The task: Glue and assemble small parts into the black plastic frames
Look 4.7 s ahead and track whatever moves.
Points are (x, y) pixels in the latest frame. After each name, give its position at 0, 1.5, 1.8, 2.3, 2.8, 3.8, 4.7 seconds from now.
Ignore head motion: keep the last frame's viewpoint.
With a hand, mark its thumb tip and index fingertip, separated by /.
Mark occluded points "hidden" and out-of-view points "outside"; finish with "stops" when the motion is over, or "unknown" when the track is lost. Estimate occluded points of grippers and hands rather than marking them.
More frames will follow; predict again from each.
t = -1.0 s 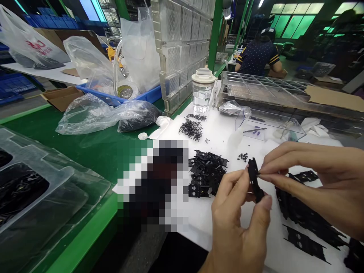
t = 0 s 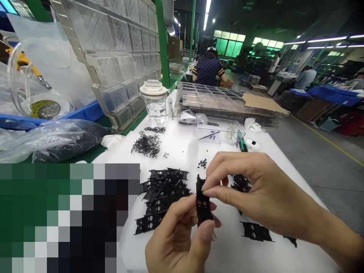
black plastic frame: hidden (203, 204) (203, 203) (192, 200) (192, 202) stops
right hand: (204, 194)/(206, 204) (200, 196)/(194, 176) (201, 195)/(193, 175) (207, 165)/(201, 158) (210, 168)/(205, 173) (209, 168)/(206, 174) (206, 182)/(207, 191)

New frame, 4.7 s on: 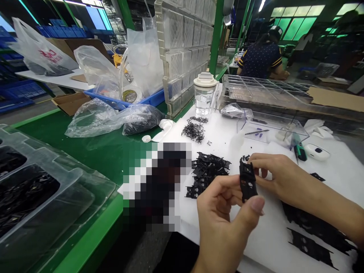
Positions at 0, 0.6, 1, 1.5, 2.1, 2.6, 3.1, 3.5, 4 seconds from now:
tiny black peg: hidden hidden hidden (260, 172) (255, 174) (253, 172) (251, 173) (248, 174) (250, 176)
left hand: (265, 196)/(250, 185) (265, 196)/(249, 183) (266, 197)/(250, 185) (264, 192)/(245, 184) (258, 187)/(247, 182) (259, 187)/(250, 180) (258, 188)/(247, 181) (257, 189)/(245, 181) (261, 194)/(251, 183)
right hand: (248, 172)/(247, 182) (248, 173)/(249, 182) (248, 170)/(248, 179) (262, 172)/(263, 175) (255, 178)/(259, 180) (254, 173)/(256, 180) (254, 174)/(256, 181) (253, 175)/(257, 184) (252, 182)/(255, 183)

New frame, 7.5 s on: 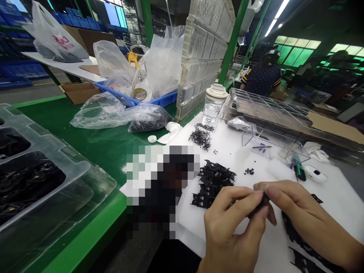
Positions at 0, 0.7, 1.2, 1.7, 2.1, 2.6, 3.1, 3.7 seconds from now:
black plastic frame: (259, 205) (261, 205) (262, 201) (248, 197) stops
white squeeze glue bottle: (241, 156) (241, 156) (290, 150) (306, 158) (324, 166) (318, 167) stops
left hand: (263, 210)/(268, 196) (267, 210)/(270, 201) (263, 199)/(271, 199) (246, 189)/(253, 196) stops
right hand: (265, 188)/(270, 217) (242, 153)/(249, 151) (278, 147)/(267, 141) unknown

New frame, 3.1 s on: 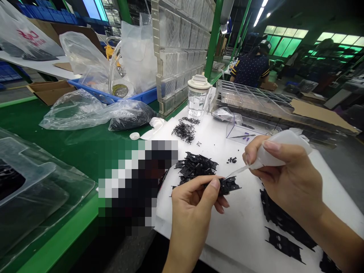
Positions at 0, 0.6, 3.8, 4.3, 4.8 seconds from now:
black plastic frame: (223, 186) (223, 186) hidden hidden (212, 178)
white squeeze glue bottle: (278, 149) (279, 150) (224, 154) stops
thin black applicator stick: hidden hidden hidden (270, 128) (299, 103)
right hand: (259, 143)/(257, 168) (259, 143)/(261, 170) (227, 161)/(225, 141) (276, 119)/(279, 121) (296, 102)/(296, 106)

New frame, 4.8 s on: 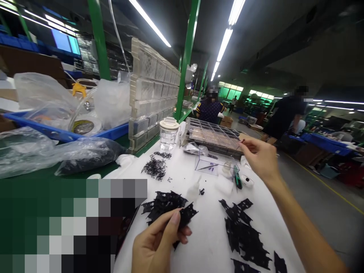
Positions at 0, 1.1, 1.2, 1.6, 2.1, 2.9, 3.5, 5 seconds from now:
black plastic frame: (182, 218) (182, 219) (182, 220) (185, 217) (185, 214) (178, 212) (175, 217) outside
thin black applicator stick: (239, 144) (200, 188) (202, 184) (237, 146) (236, 153) hidden hidden hidden
left hand: (182, 212)/(184, 214) (182, 212)/(186, 211) (181, 212)/(187, 211) (184, 212)/(187, 208) (184, 215)/(187, 207) (181, 218)/(166, 200) (182, 222)/(163, 202) outside/(185, 254)
right hand: (237, 144)/(238, 145) (198, 186)/(199, 187) (204, 178)/(204, 178) (237, 144)/(237, 145) (235, 148)/(237, 150) (190, 188)/(186, 185) (179, 203)/(174, 204) (175, 192)/(167, 200)

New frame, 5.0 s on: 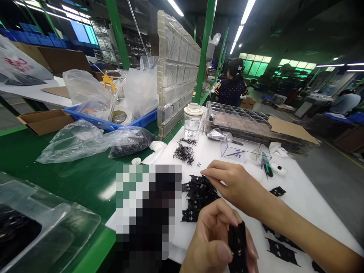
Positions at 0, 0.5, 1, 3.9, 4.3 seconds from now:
black plastic frame: (238, 247) (246, 268) outside (244, 209) (242, 208)
right hand: (209, 174)/(201, 181) (191, 167)/(196, 164) (196, 161)/(193, 164) (254, 219)/(251, 210) (253, 215)/(251, 208)

